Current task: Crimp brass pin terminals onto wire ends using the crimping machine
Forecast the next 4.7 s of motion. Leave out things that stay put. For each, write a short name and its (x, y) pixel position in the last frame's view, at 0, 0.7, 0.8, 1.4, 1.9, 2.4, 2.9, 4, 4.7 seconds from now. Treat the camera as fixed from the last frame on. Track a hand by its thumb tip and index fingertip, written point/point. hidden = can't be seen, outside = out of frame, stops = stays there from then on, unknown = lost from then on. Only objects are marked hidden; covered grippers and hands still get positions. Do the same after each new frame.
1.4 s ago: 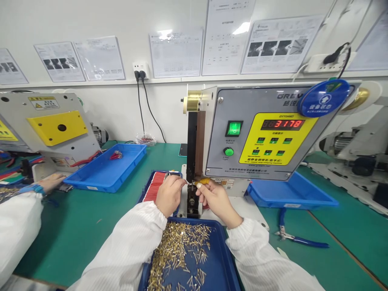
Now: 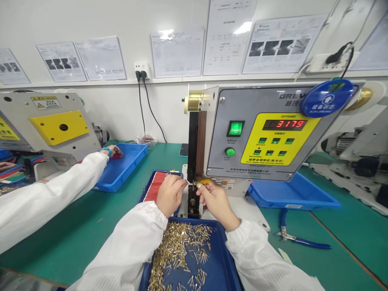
left hand: (183, 184)/(188, 184) (184, 184)/(188, 183) (184, 184)/(188, 184) (185, 184)/(189, 183) (182, 184)/(189, 184) (177, 179)/(180, 179) (180, 182)/(185, 181) stops
right hand: (198, 183)/(200, 192) (198, 183)/(200, 190) (198, 183)/(199, 190) (198, 181)/(200, 189) (198, 181)/(200, 187) (197, 182)/(199, 189) (197, 182)/(199, 190) (197, 182)/(200, 190) (204, 179)/(207, 186)

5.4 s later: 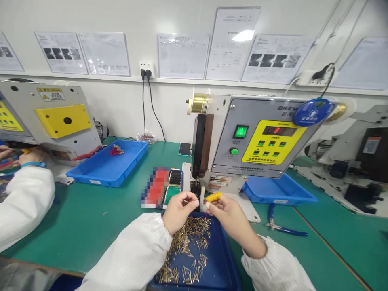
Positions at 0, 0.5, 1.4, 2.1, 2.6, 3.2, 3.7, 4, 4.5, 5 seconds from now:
blue-handled cutting pliers: (278, 225) (278, 225) hidden (218, 199) (215, 201) stops
brass pin with short colored wires: (199, 203) (206, 211) (207, 204) (200, 196) stops
left hand: (201, 201)/(197, 203) (204, 209)/(205, 209) (207, 203)/(207, 205) (197, 194)/(195, 194) stops
right hand: (207, 203)/(207, 203) (208, 214)/(209, 216) unknown

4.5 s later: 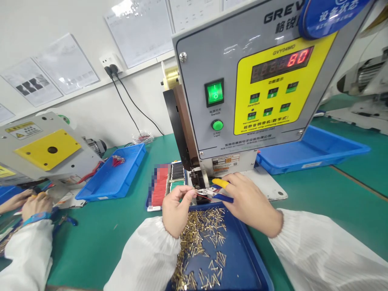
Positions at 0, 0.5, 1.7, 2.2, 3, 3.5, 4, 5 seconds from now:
blue-handled cutting pliers: (217, 193) (217, 194) (217, 196) (217, 194) (248, 193) (267, 204) (329, 215) (329, 215)
brass pin with short colored wires: (197, 192) (197, 192) (198, 193) (198, 192) (198, 197) (198, 202) (194, 192) (191, 178)
left hand: (193, 190)/(193, 190) (193, 189)/(193, 190) (193, 190)/(193, 190) (193, 190)/(192, 189) (195, 194)/(196, 197) (196, 197)/(198, 203) (189, 191)/(192, 195) (179, 176)/(183, 174)
right hand: (221, 194)/(214, 185) (221, 194)/(216, 187) (223, 196)/(214, 187) (219, 196)/(213, 185) (252, 197)/(245, 186) (265, 200)/(257, 192) (198, 202)/(190, 192) (198, 172)/(200, 175)

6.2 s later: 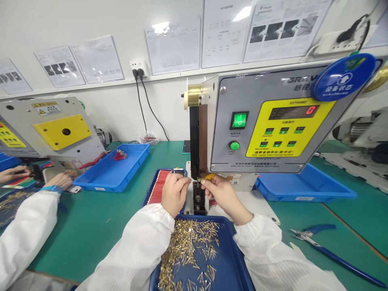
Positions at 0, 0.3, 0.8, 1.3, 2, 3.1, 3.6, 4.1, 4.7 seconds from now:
brass pin with short colored wires: (196, 181) (196, 181) (196, 182) (196, 181) (196, 181) (228, 189) (224, 193) (220, 193) hidden
right hand: (203, 180)/(205, 185) (203, 180)/(205, 185) (203, 179)/(205, 185) (203, 180)/(206, 184) (202, 180)/(205, 184) (232, 187)/(229, 188) (230, 189)/(227, 192) (227, 191)/(226, 196) (212, 221)/(219, 230)

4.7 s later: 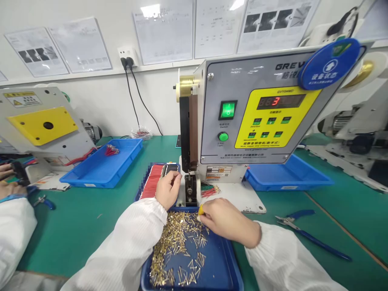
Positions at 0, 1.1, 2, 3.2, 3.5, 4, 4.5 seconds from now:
brass pin terminal: (199, 217) (200, 217) (195, 220) (192, 214) stops
left hand: (180, 176)/(181, 177) (180, 176)/(181, 178) (180, 176)/(182, 179) (181, 177)/(182, 179) (181, 177)/(183, 179) (151, 176)/(154, 175) (150, 174)/(153, 176)
right hand: (202, 212)/(209, 220) (209, 216)/(208, 222) (199, 218)/(198, 222) (193, 215)/(195, 216) (195, 214)/(194, 214) stops

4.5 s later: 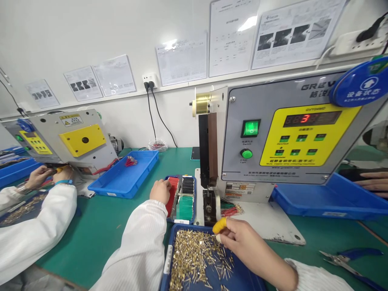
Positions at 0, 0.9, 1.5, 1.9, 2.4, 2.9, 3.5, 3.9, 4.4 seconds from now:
brass pin terminal: (215, 234) (217, 232) (209, 202) (209, 191) (211, 190) (210, 189) stops
small bunch of short wires: (170, 186) (185, 190) (187, 191) (186, 187) (187, 185) (187, 185) (195, 184) (197, 185) (199, 185)
left hand: (167, 186)/(170, 189) (184, 195)/(187, 199) (184, 195)/(187, 199) (185, 191)/(187, 193) (185, 187)/(187, 190) (186, 188)/(188, 190) (194, 186)/(196, 186) (196, 186)/(198, 185) (197, 186)/(199, 185)
right hand: (218, 234)/(216, 236) (222, 232)/(217, 234) (211, 205)/(213, 201) (211, 191)/(215, 193) (214, 190)/(216, 193) (213, 190)/(216, 194) (212, 189)/(215, 192) stops

